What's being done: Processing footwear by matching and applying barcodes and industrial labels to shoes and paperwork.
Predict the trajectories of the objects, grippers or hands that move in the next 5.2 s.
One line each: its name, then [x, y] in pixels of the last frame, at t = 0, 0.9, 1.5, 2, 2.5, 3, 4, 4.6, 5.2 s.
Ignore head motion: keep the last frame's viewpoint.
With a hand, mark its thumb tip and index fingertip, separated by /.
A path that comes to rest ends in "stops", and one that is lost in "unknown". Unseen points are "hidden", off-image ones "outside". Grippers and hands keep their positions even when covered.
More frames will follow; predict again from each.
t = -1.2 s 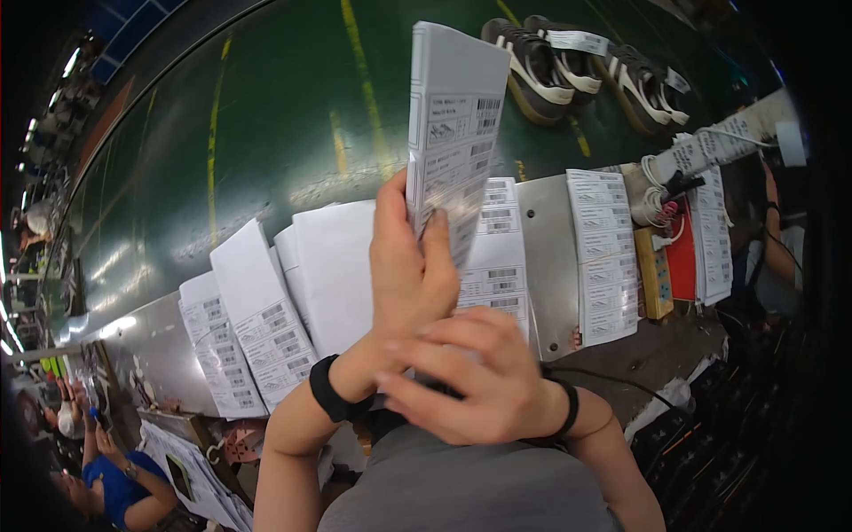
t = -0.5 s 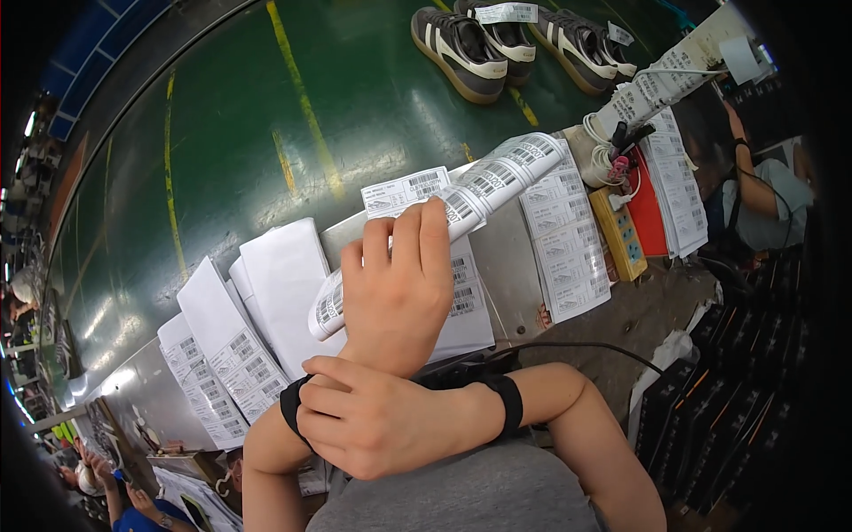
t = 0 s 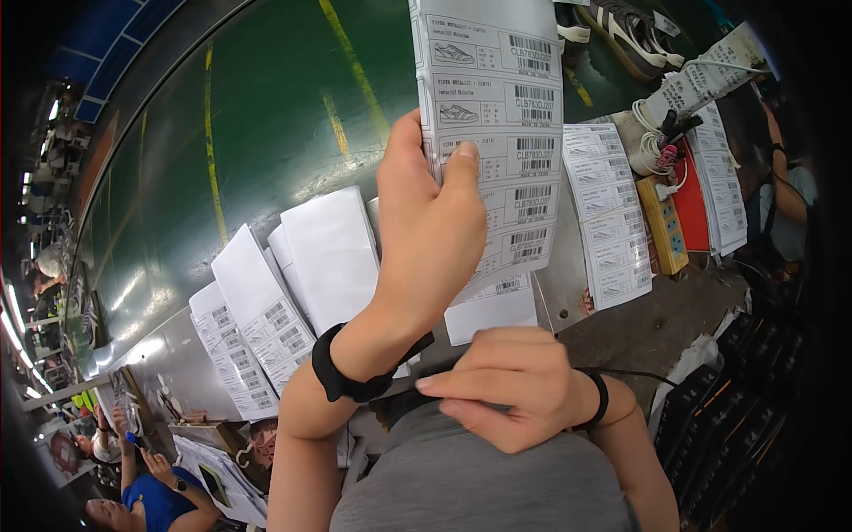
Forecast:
thick stack of barcode label sheets: [493, 146] [229, 313] [289, 322] [424, 276] [515, 248] [485, 277] [572, 363] [660, 503] outside
partly used barcode label sheet: [493, 303] [493, 303] [500, 237] [525, 253] hidden hidden hidden hidden hidden
left hand: [470, 147]/[463, 117] [227, 296]/[288, 267] [293, 309]/[335, 317] [396, 288]/[417, 252] [463, 302]/[422, 256] [483, 321]/[454, 225] [510, 351]/[504, 317] unknown
right hand: [451, 402]/[429, 382] [500, 265]/[546, 216] [530, 255]/[514, 248] [509, 317]/[513, 315] [524, 312]/[569, 184] [496, 316]/[510, 237] [555, 446]/[639, 353] [564, 359]/[596, 306] [554, 348]/[603, 299]

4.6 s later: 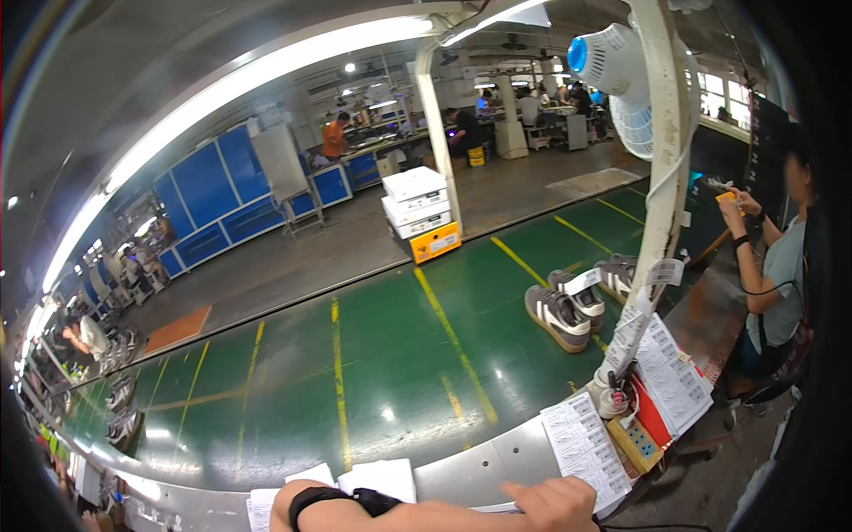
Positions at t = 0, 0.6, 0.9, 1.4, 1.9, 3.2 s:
thick stack of barcode label sheets: [495, 508] [480, 516] [484, 512] [498, 507] [588, 488] [585, 485]
left hand: outside outside outside outside/[521, 519] [550, 509]/[594, 468] outside
right hand: [503, 513]/[516, 491] [500, 511]/[520, 488] [500, 512]/[520, 485] [490, 518]/[513, 506] [580, 492]/[593, 473] outside/[599, 530]

